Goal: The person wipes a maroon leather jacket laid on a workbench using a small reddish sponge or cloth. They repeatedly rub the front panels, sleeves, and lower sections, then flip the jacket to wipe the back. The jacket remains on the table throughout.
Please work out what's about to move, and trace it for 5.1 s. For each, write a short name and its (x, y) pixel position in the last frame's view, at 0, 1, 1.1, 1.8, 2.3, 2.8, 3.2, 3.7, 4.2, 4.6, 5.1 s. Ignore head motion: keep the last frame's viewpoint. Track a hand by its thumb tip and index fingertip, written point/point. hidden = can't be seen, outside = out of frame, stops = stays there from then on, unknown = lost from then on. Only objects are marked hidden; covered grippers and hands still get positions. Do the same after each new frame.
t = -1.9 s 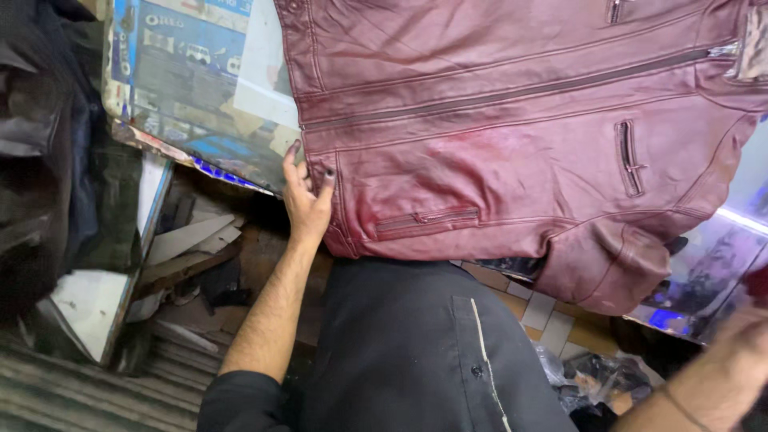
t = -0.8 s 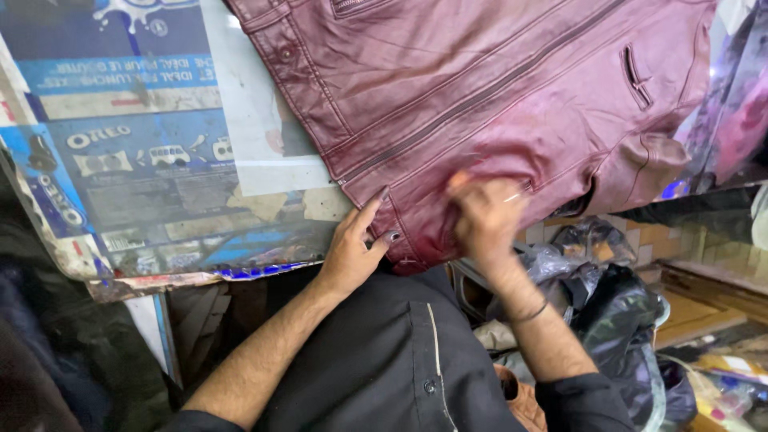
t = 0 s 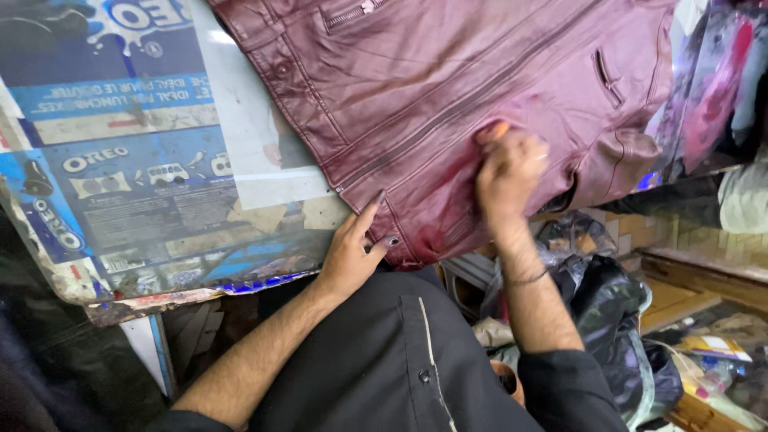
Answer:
small orange sponge stained red: (493, 132) (429, 188) (425, 197) (435, 202) (425, 238) (428, 235) (410, 209) (418, 228) (437, 248) (431, 234) (403, 218)
left hand: (392, 240)/(380, 192) (376, 230)/(369, 194) (377, 230)/(369, 193) (374, 227)/(371, 201) (373, 225)/(366, 198) (372, 225)/(366, 197) (371, 225)/(363, 194) (372, 223)/(366, 193) (373, 224)/(366, 193) (374, 233)/(368, 195) (370, 233)/(358, 191)
right hand: (486, 155)/(482, 148) (436, 203)/(425, 197) (433, 204)/(422, 199) (430, 233)/(423, 227) (433, 263)/(412, 251) (435, 261)/(414, 250) (413, 229)/(399, 217) (426, 249)/(406, 239) (449, 268)/(433, 260) (437, 242)/(427, 236) (422, 223)/(413, 217)

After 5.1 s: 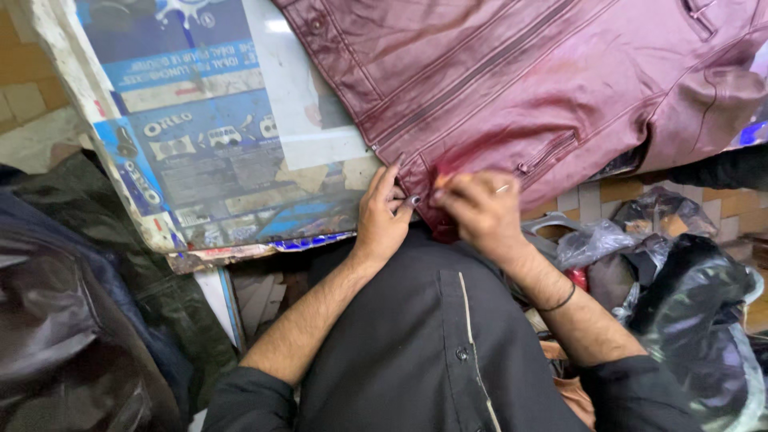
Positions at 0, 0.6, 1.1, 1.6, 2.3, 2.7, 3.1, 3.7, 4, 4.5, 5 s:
small orange sponge stained red: (446, 182) (577, 109) (501, 97) (492, 111) (500, 100) (483, 111) (485, 114) (450, 138) (444, 142) (452, 162) (496, 157)
left hand: (414, 200)/(400, 157) (408, 179)/(397, 149) (439, 139)/(452, 89) (439, 140)/(453, 89) (436, 133)/(454, 90) (430, 127)/(452, 87) (416, 160)/(432, 115) (404, 171)/(418, 111) (403, 173)/(418, 112) (400, 174)/(418, 113) (395, 175)/(415, 131)
right hand: (467, 187)/(456, 181) (568, 122)/(586, 101) (505, 107)/(500, 94) (506, 123)/(493, 109) (493, 121)/(487, 112) (483, 131)/(475, 114) (483, 131)/(477, 118) (451, 151)/(446, 141) (451, 150)/(441, 143) (466, 188)/(442, 177) (504, 187)/(488, 169)

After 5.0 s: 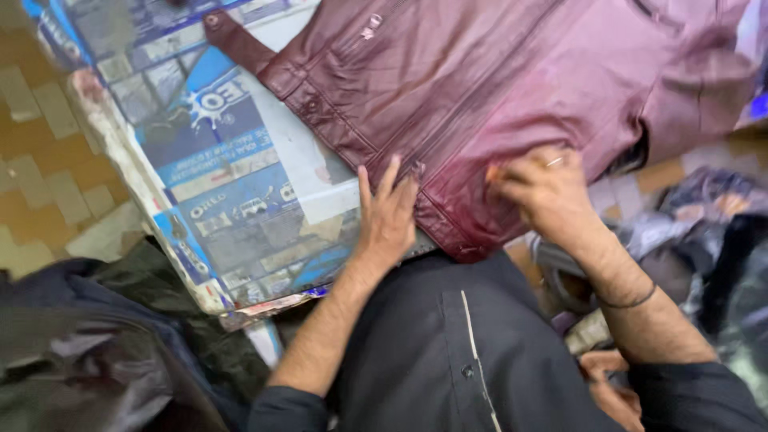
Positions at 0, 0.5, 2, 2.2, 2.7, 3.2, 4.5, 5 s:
small orange sponge stained red: (497, 176) (460, 184) (451, 209) (467, 211) (490, 191) (462, 149) outside outside
left hand: (408, 209)/(416, 168) (416, 242)/(398, 186) (407, 237)/(396, 186) (413, 234)/(397, 186) (411, 238)/(396, 185) (415, 242)/(399, 184) unknown
right hand: (511, 202)/(492, 189) (474, 191)/(464, 183) (458, 246)/(444, 241) (469, 248)/(457, 240) (487, 208)/(482, 195) (465, 164)/(460, 153) outside outside

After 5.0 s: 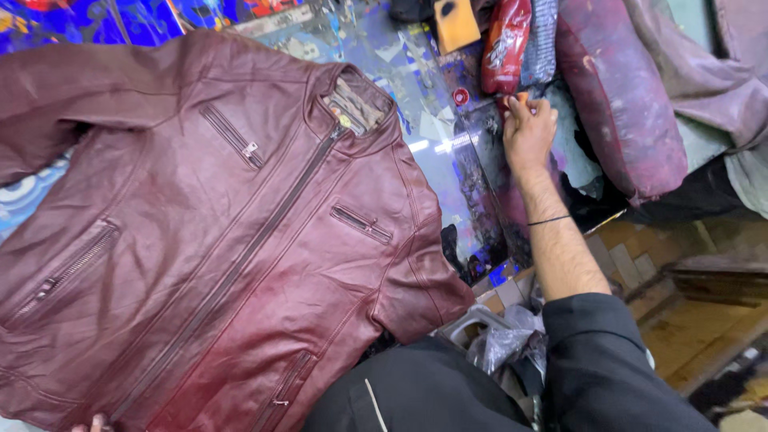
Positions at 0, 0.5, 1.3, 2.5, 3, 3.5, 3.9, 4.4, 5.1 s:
maroon leather jacket: (252, 248) (252, 248) (252, 248) (266, 237) (274, 212) (284, 181) (269, 192) (260, 208) (230, 257)
small orange sponge stained red: (514, 103) (526, 120) (531, 140) (539, 162) (536, 175) (439, 249) (369, 243) (371, 245) (388, 255)
right hand: (508, 108)/(508, 94) (528, 114)/(529, 109) (540, 130)/(528, 124) (550, 179)/(537, 166) (553, 190)/(551, 176) (454, 266)/(453, 239) (383, 257)/(386, 227) (382, 258)/(390, 219) (396, 265)/(406, 238)

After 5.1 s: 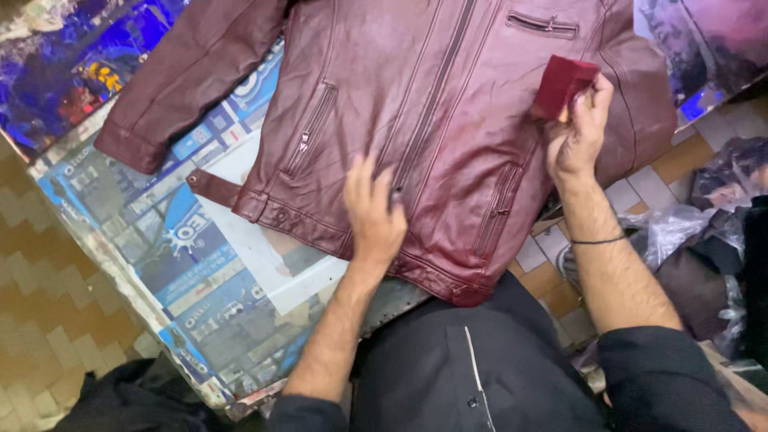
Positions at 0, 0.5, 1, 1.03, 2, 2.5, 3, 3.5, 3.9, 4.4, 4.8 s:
small orange sponge stained red: (564, 89) (546, 117) (495, 93) (496, 92) (446, 97) (449, 99) (453, 111) (435, 145) (425, 164) (436, 127) (421, 181)
left hand: (394, 199)/(389, 170) (420, 105)/(422, 64) (419, 114)/(431, 80) (418, 113)/(431, 79) (414, 109)/(425, 80) (433, 183)/(402, 130) (435, 179)/(407, 125) (429, 196)/(397, 143) (426, 206)/(391, 152) (430, 200)/(395, 150) (420, 234)/(391, 187)
right hand: (579, 91)/(584, 66) (581, 109)/(569, 88) (495, 119)/(488, 100) (488, 122)/(480, 106) (463, 97)/(453, 103) (449, 116)/(441, 122) (461, 118)/(452, 120) (452, 146)/(440, 145) (432, 163)/(423, 163) (450, 132)/(440, 133) (434, 182)/(417, 180)

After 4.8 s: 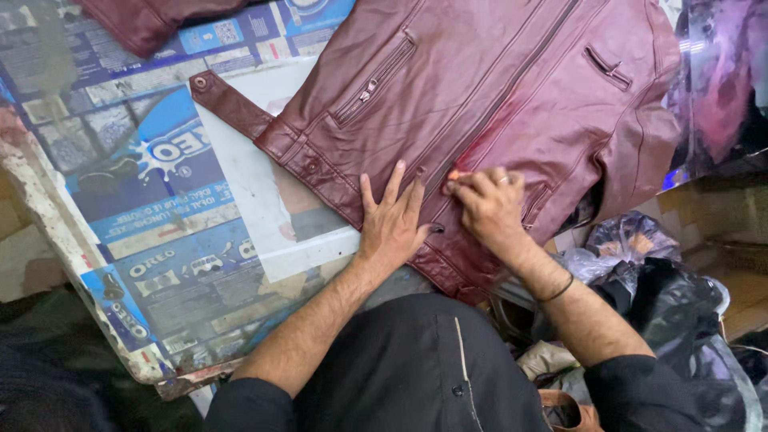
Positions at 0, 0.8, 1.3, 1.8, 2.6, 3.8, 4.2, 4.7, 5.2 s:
small orange sponge stained red: (455, 180) (456, 177) (451, 172) (435, 206) (486, 154) (423, 205) (401, 239) (401, 237) (420, 209)
left hand: (430, 231)/(424, 177) (433, 227)/(426, 173) (425, 241)/(411, 190) (423, 239)/(411, 187) (418, 250)/(411, 203) (375, 235)/(383, 201) (375, 230)/(383, 197) (372, 232)/(382, 197) (369, 240)/(383, 202)
right hand: (467, 185)/(453, 178) (474, 186)/(456, 173) (456, 192)/(446, 190) (453, 207)/(439, 197) (478, 178)/(470, 170) (434, 225)/(419, 216) (421, 253)/(397, 248) (423, 247)/(401, 240) (425, 229)/(412, 220)

